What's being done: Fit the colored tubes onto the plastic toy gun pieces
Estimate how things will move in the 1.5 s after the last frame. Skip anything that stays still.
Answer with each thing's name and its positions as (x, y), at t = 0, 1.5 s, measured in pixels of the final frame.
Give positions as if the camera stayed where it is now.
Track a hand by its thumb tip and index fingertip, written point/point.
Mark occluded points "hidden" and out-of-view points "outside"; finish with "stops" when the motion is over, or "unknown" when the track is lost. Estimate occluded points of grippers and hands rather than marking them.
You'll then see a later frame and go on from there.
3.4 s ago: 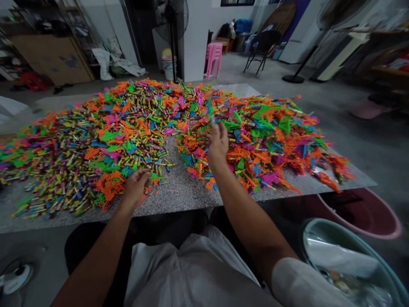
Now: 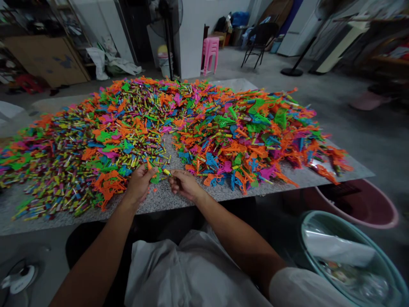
left hand: (159, 169)/(156, 169) (143, 180)/(136, 175)
right hand: (170, 172)/(171, 176) (162, 184)/(159, 180)

